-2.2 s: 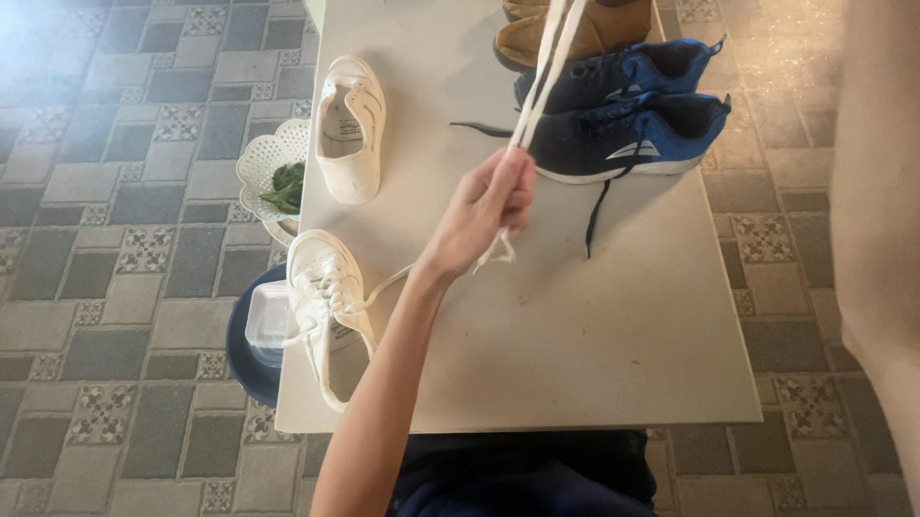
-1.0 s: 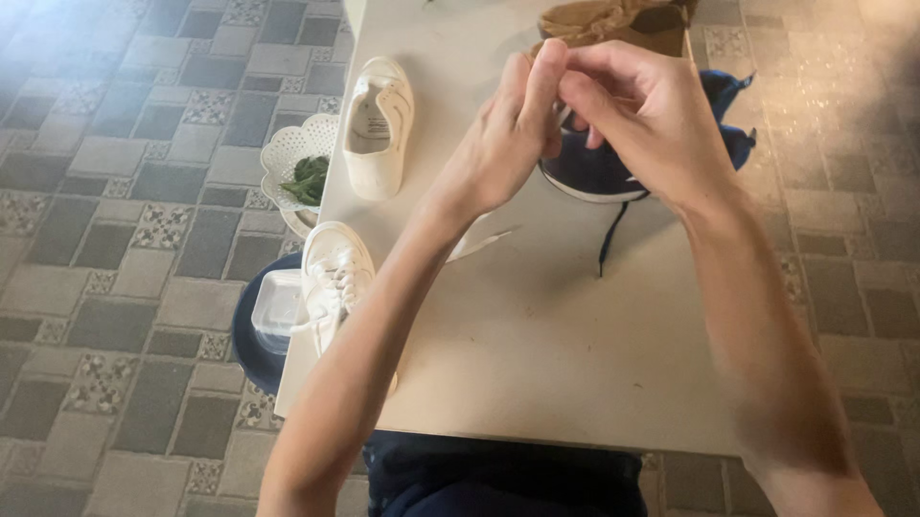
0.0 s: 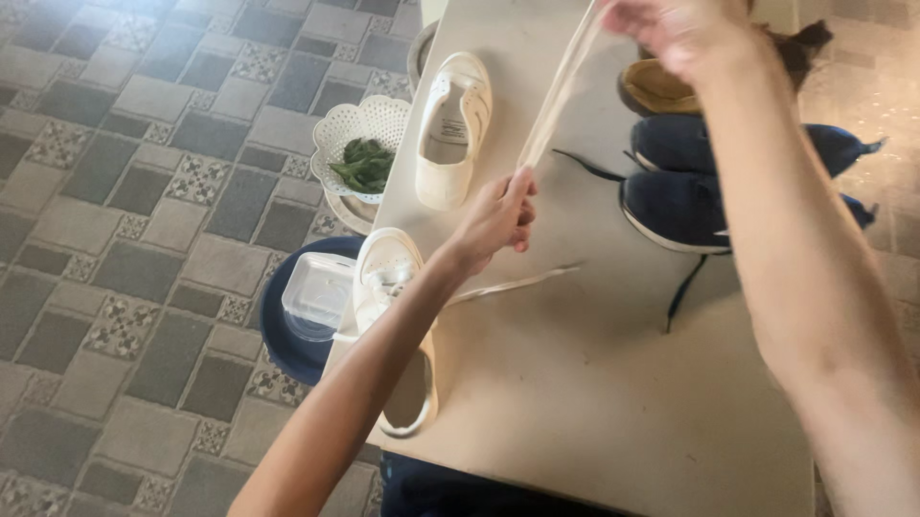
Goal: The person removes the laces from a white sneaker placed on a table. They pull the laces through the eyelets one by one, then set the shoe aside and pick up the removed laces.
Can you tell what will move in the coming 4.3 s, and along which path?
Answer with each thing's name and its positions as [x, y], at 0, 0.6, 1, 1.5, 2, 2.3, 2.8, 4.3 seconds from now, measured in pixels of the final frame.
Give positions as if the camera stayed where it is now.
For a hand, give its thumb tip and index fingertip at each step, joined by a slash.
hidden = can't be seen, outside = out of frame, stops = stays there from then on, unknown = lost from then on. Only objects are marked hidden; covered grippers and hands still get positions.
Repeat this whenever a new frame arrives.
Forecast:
white sneaker with perforated toe: [394, 325] [394, 325] [394, 325] [394, 325] [394, 325] [390, 315] [434, 314] [555, 332]
off-white flat shoelace: [553, 103] [506, 164] [504, 169] [497, 165] [475, 204] stops
white flat shoelace: [467, 294] [467, 294] [467, 294] [467, 294] [467, 294] [398, 294] [442, 290] [564, 333]
left hand: [525, 172]/[534, 198] [489, 218]/[505, 229] [495, 231]/[506, 248] [500, 237]/[502, 236] [395, 299]/[360, 264] [398, 354]/[367, 292] [405, 353]/[409, 294] [553, 375]/[549, 351]
right hand: outside [520, 96]/[517, 94] [517, 98]/[516, 96] [524, 93]/[521, 93] [494, 227]/[486, 213] [423, 338]/[418, 298] [448, 353]/[483, 325] [573, 361]/[573, 346]

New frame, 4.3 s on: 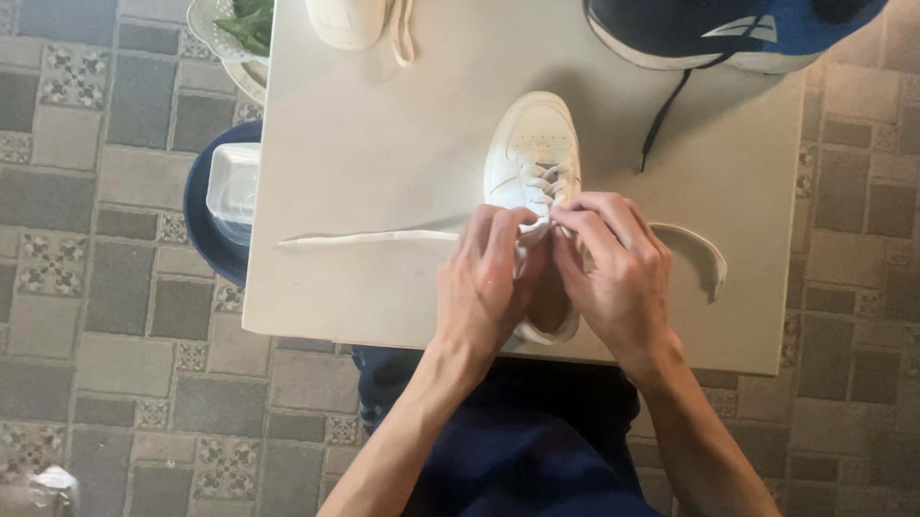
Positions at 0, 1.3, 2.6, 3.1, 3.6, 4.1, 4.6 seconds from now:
white sneaker with perforated toe: [535, 213] [516, 219] [535, 217] stops
white flat shoelace: [546, 201] [536, 214] [547, 213] [542, 217] [553, 220] [555, 221] [563, 220]
right hand: [559, 228]/[558, 212] [552, 242]/[554, 229] [558, 236]/[567, 225] [552, 240]/[557, 229] [565, 246]/[560, 218] [612, 214]/[613, 189] [603, 218]/[606, 215]

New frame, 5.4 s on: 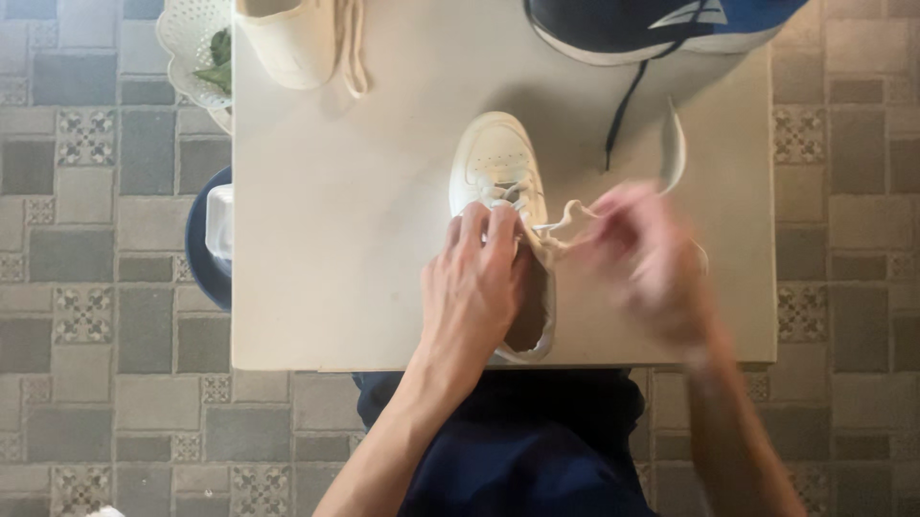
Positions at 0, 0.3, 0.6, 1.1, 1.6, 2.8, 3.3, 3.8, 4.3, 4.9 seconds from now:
white flat shoelace: [561, 223] [552, 223] [534, 218] [528, 222] [525, 223] [531, 226] [545, 213] [525, 224] [520, 219] [503, 227]
left hand: [522, 252]/[512, 223] [524, 253]/[523, 226] [516, 239]/[516, 226] [529, 242]/[523, 235] [532, 246]/[519, 231] [496, 250]/[493, 245] [542, 236]/[534, 229] [494, 234]/[489, 230] [538, 242]/[533, 223] [504, 249]/[493, 221]
right hand: [582, 244]/[600, 211] [536, 267]/[556, 240] [538, 250]/[556, 239] [540, 247]/[556, 236] [540, 249]/[559, 239] [547, 245]/[565, 243] [551, 247]/[567, 240] [550, 245]/[567, 239] [553, 241]/[573, 239] [556, 239]/[577, 235]

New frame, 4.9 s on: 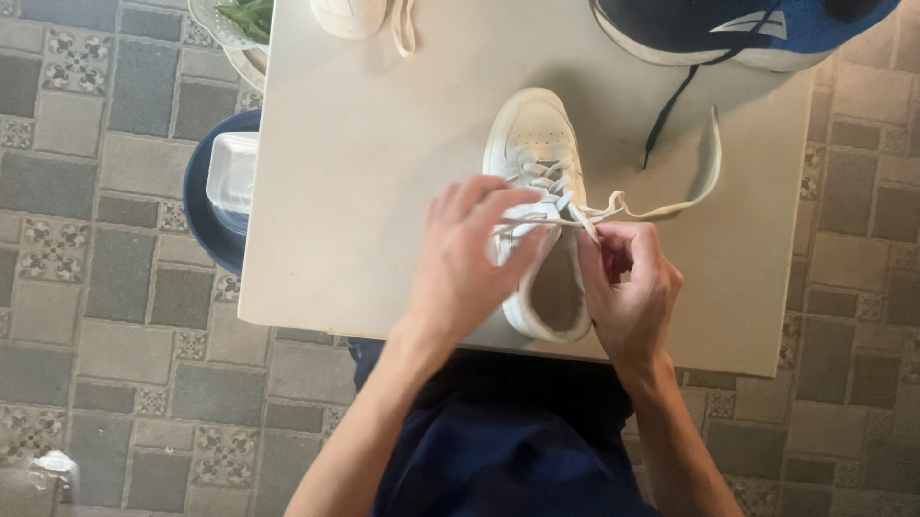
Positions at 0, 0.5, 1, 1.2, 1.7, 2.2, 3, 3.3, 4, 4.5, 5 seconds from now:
white flat shoelace: [546, 210] [532, 207] [508, 219] [533, 200] [533, 200] [537, 191] [550, 197] [551, 195] [542, 189] [565, 191] [574, 193]
left hand: [536, 234]/[531, 204] [474, 204]/[467, 199] [369, 200]/[347, 181] [508, 246]/[485, 210] [537, 231]/[521, 214] [539, 234]/[523, 224] stops
right hand: [581, 233]/[602, 231] [583, 231]/[600, 231] [571, 236]/[589, 217] [570, 236]/[583, 210] [581, 224]/[570, 201] [548, 214]/[549, 205] [579, 194]/[595, 188] [567, 213]/[575, 171] [554, 215]/[558, 196] [585, 196]/[593, 163] [622, 168]/[627, 156]

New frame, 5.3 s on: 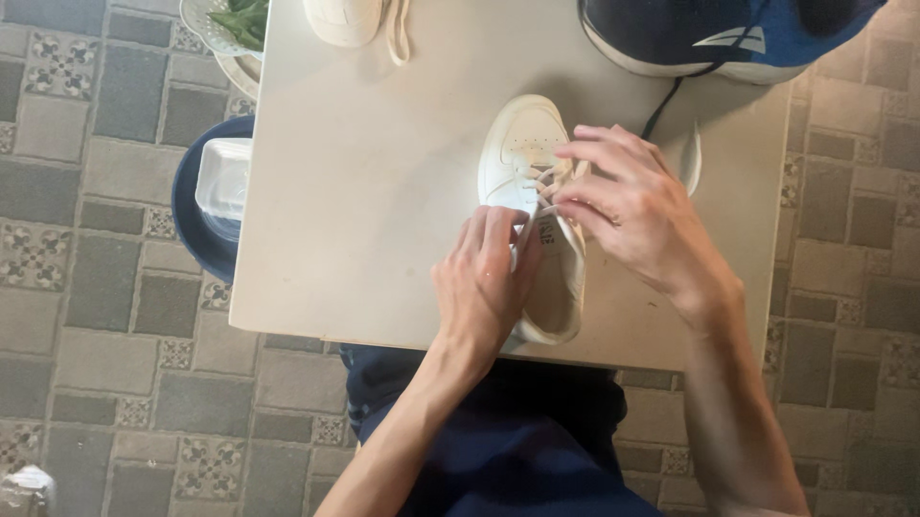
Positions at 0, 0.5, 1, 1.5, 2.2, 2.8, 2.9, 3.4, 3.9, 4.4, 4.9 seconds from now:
white flat shoelace: [551, 198] [577, 191] [545, 192] [545, 195] [577, 198] [593, 203] [584, 199] [567, 206] [548, 206] [555, 203] [562, 204]
left hand: [537, 231]/[521, 224] [532, 227]/[519, 223] [533, 227]/[517, 221] [532, 227]/[517, 215] [543, 242]/[553, 197] [560, 223]/[552, 213] [558, 221]/[548, 214] [560, 228]/[546, 218] [504, 207]/[495, 209] [546, 226]/[537, 216] [559, 236]/[552, 219]
right hand: [562, 214]/[560, 204] [657, 154]/[664, 154] [551, 215]/[560, 210] [554, 220]/[557, 207] [670, 143]/[678, 138] [563, 247]/[583, 205] [567, 240]/[585, 208] [567, 240]/[579, 213] [577, 236]/[581, 214] [567, 239]/[576, 214] [567, 241]/[577, 215]

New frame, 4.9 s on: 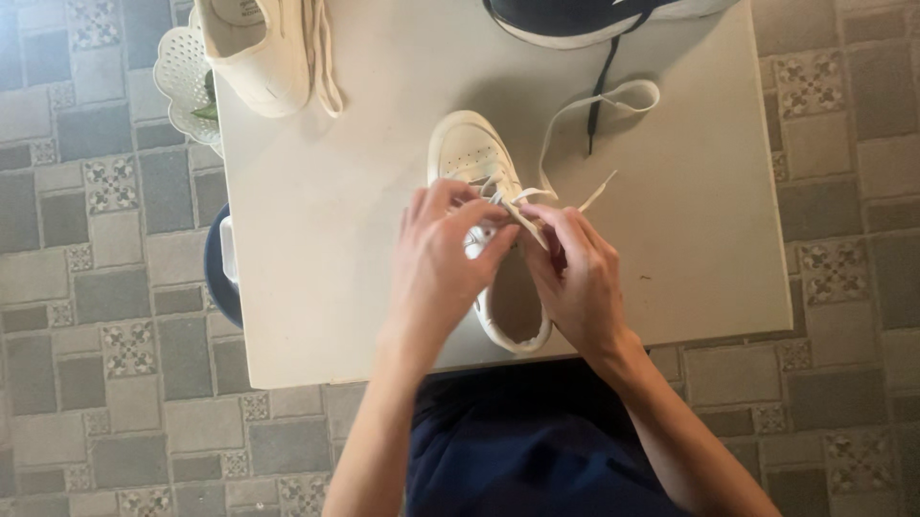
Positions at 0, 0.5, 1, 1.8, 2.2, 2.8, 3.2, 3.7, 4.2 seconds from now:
white sneaker with perforated toe: [489, 231] [493, 231] [489, 233] [489, 230] [479, 232] [473, 244] [477, 240] stops
white flat shoelace: [500, 201] [489, 212] [484, 215] [469, 211] [460, 232] [470, 212] [467, 205] [488, 204] [477, 203]
left hand: [509, 233]/[499, 218] [436, 233]/[427, 218] [456, 232]/[446, 227] [447, 225]/[437, 223] [322, 264]/[314, 268] [500, 256]/[457, 228] [484, 252]/[463, 223] stops
right hand: [524, 234]/[525, 206] [526, 233]/[529, 209] [525, 235]/[523, 210] [531, 232]/[536, 197] [520, 233]/[512, 203] [498, 227]/[483, 191] [488, 230]/[472, 214] [520, 180]/[523, 175] [492, 214]/[493, 204]

